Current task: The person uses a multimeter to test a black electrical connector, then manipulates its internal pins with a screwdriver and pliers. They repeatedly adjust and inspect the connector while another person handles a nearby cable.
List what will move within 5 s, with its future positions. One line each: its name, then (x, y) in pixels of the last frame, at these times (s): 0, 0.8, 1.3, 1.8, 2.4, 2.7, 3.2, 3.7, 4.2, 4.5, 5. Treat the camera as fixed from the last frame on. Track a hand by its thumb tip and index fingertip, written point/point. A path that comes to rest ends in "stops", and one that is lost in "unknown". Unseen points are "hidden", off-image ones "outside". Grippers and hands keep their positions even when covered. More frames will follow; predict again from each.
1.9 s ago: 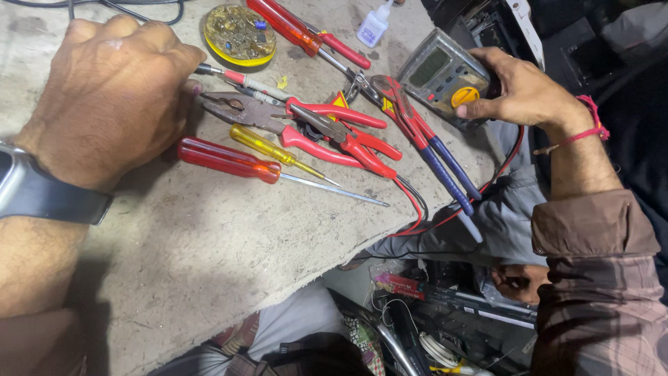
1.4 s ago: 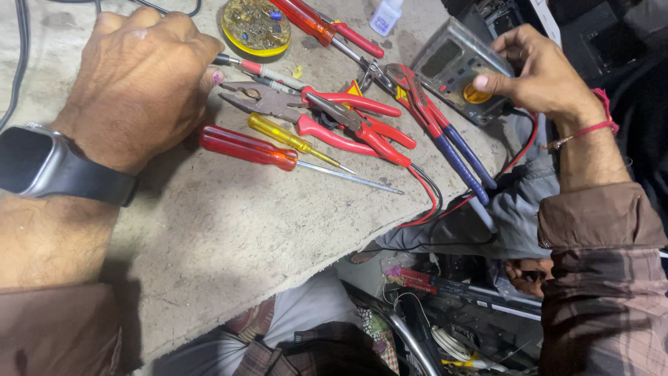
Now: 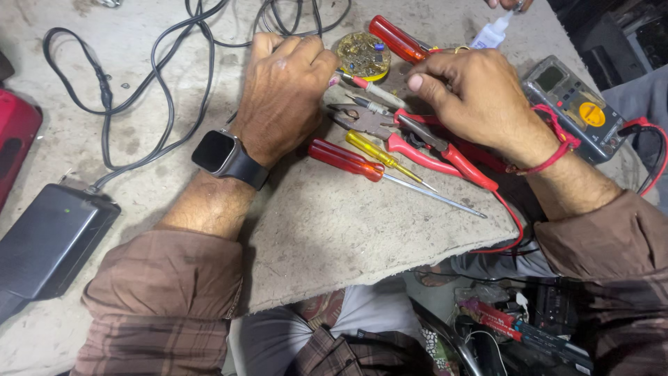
red and grey test probe: (378, 93) (382, 77) (363, 96) (367, 97) (353, 96) (351, 95) (346, 102) (337, 107) (339, 104) stops
black and grey test probe: (374, 107) (374, 107) (401, 86) (434, 63) hidden hidden hidden hidden hidden hidden hidden
left hand: (322, 74)/(331, 67) (318, 48)/(330, 35) (308, 74)/(317, 72) (299, 86)/(310, 88) (310, 100)/(321, 93) (320, 89)/(319, 98) (294, 114)/(312, 103) (300, 109)/(301, 108) (280, 120)/(283, 112) (256, 131)/(257, 125) (263, 132)/(261, 125)
right hand: (413, 83)/(417, 76) (408, 49)/(409, 55) (369, 104)/(356, 101) outside (380, 89)/(353, 79) (375, 88)/(350, 84) (356, 89)/(338, 69) (337, 103)/(334, 70) (348, 91)/(337, 78) (351, 98)/(347, 97) (356, 104)/(351, 102)

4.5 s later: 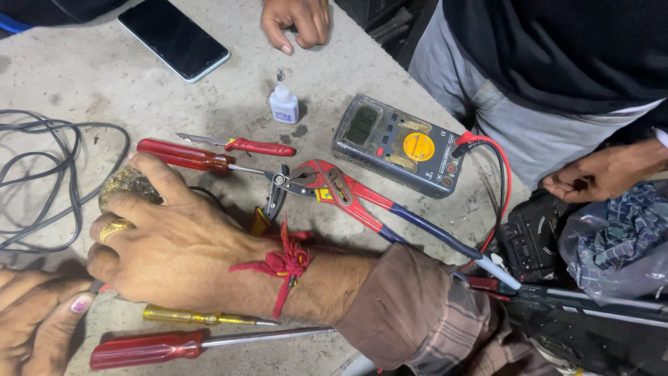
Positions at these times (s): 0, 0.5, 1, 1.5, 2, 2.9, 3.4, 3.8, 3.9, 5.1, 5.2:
red and grey test probe: (106, 287) (113, 282) (114, 280) (132, 270) (150, 214) (204, 196) hidden hidden hidden hidden hidden
black and grey test probe: hidden hidden hidden (108, 267) (81, 252) (161, 252) stops
left hand: (88, 297)/(88, 288) (93, 298)/(90, 287) (93, 292)/(92, 278) (102, 290)/(106, 275) (102, 247)/(109, 247) (56, 238)/(78, 233) outside outside outside outside outside
right hand: (118, 275)/(121, 268) (135, 272)/(135, 265) (136, 264)/(130, 253) (148, 246)/(129, 231) (168, 211)/(163, 195) (198, 213)/(205, 199) (184, 206)/(186, 185) (163, 185)/(160, 160) (125, 223)/(94, 157) outside outside

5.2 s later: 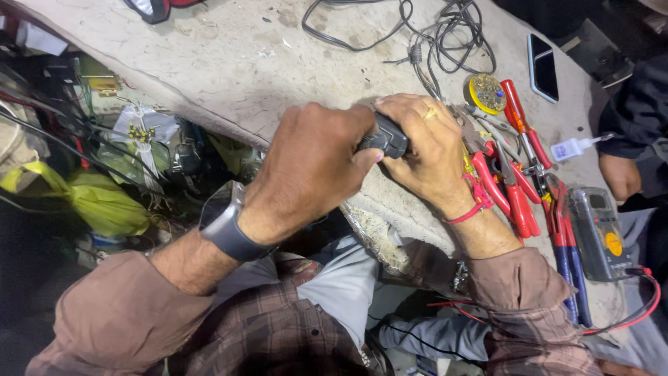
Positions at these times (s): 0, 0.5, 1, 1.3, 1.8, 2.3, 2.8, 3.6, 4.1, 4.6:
black power adapter brick: (385, 136) (395, 151) (372, 107) (284, 8) (285, 75) (302, 108) (344, 75) (446, 80) (453, 96) (471, 112)
black mains cord with plug: hidden (382, 171) (319, 146) (210, 57) (217, 119) (237, 154) (295, 118) (425, 89) (412, 111) (411, 138)
long red-handled screwdriver: (450, 162) (450, 162) (450, 162) (450, 162) (457, 141) (510, 119) (513, 143) stops
small yellow tester screwdriver: (460, 158) (460, 158) (460, 158) (460, 158) (459, 149) (458, 138) (466, 134) (487, 125) stops
pink-handled combination pliers: (480, 155) (480, 155) (480, 155) (480, 155) (480, 155) (474, 128) hidden hidden hidden hidden
red-handled long-nose pliers: (514, 184) (514, 184) hidden hidden hidden hidden (527, 166) (530, 178) stops
left hand: (381, 153)/(365, 136) (370, 175)/(400, 95) (370, 130)/(370, 74) (280, 60)/outside (292, 116)/(270, 52) (303, 145)/(290, 84) (333, 109)/(333, 53) (442, 107)/(450, 49) (436, 123)/(419, 91) (440, 149)/(429, 122)
right hand: (372, 142)/(385, 105) (368, 169)/(384, 131) (455, 129)/(490, 91) (472, 105)/(475, 104) (449, 148)/(469, 126) (463, 155)/(486, 127) (423, 140)/(427, 134) (476, 72)/(472, 77) (494, 71)/(488, 77) (526, 91)/(514, 89)

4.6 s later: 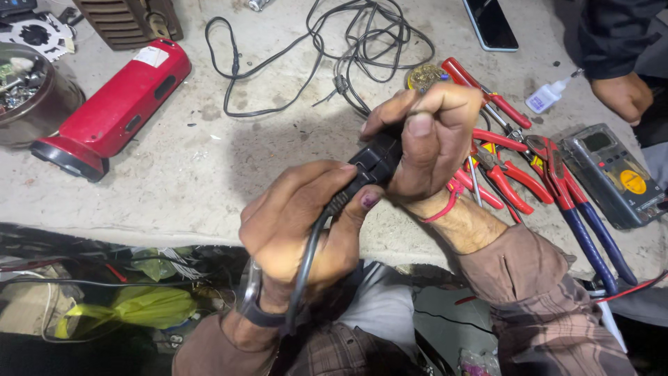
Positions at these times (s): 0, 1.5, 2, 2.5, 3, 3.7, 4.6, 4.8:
black power adapter brick: (383, 155) (377, 137) (368, 129) (373, 136) (366, 134) (360, 122) (345, 130) (347, 130)
black mains cord with plug: (347, 191) (387, 316) stops
small thin metal blade: hidden hidden (387, 124) (387, 122) (383, 120) (375, 115) (369, 123) (368, 125)
left hand: (372, 198)/(345, 184) (390, 162)/(372, 111) (375, 149)/(370, 110) (372, 157)/(373, 116) (372, 152)/(370, 110) (361, 144)/(366, 117) (359, 150)/(334, 84) (362, 152)/(337, 85)
right hand: (422, 120)/(421, 109) (422, 64)/(420, 72) (390, 131)/(403, 137) (391, 133)/(396, 144) (389, 120)/(392, 136) (382, 108)/(377, 119) (376, 122)/(382, 121) (376, 123)/(383, 123)

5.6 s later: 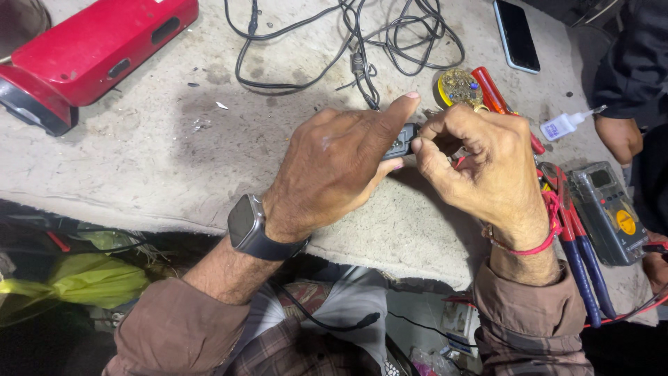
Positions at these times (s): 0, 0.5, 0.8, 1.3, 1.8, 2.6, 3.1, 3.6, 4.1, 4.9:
black power adapter brick: (401, 140) (399, 140) (369, 122) (388, 165) (391, 161) (393, 161) (399, 163) (398, 164) (397, 165) (395, 156)
small thin metal blade: (414, 138) (423, 152) (428, 160) (393, 246) (419, 187) (429, 162) (418, 167) (419, 162) stops
left hand: (404, 172)/(407, 98) (403, 161)/(406, 88) (383, 144)/(363, 104) (390, 193)/(392, 149) (399, 194)/(396, 139) (399, 197)/(396, 136) (405, 201)/(407, 132) (404, 201)/(408, 134) (402, 203)/(408, 137) (405, 193)/(403, 127)
right hand: (421, 142)/(433, 142) (417, 136)/(431, 139) (441, 168)/(444, 165) (400, 252)/(401, 240) (433, 184)/(430, 181) (441, 163)/(441, 160) (424, 175)/(432, 165) (421, 169)/(426, 158) (420, 165)/(424, 160) (416, 166)/(423, 155)

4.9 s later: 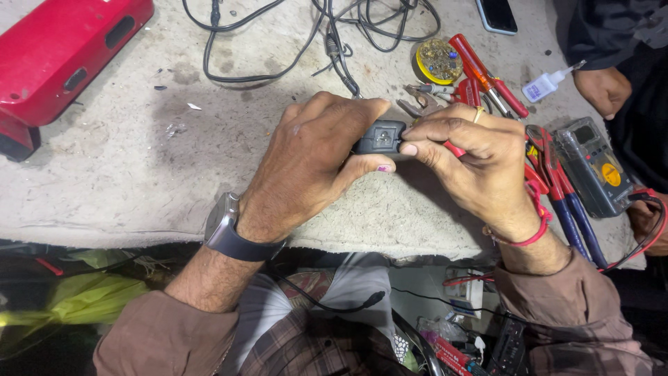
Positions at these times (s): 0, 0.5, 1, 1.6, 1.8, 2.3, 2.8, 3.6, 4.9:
right hand: (402, 145)/(408, 133) (411, 139)/(410, 132) (411, 150)/(409, 141) (403, 136)/(410, 131) (403, 141)/(413, 134) (405, 133)/(410, 126) (407, 136)/(408, 121) (405, 149)/(401, 133) (436, 122)/(442, 111)

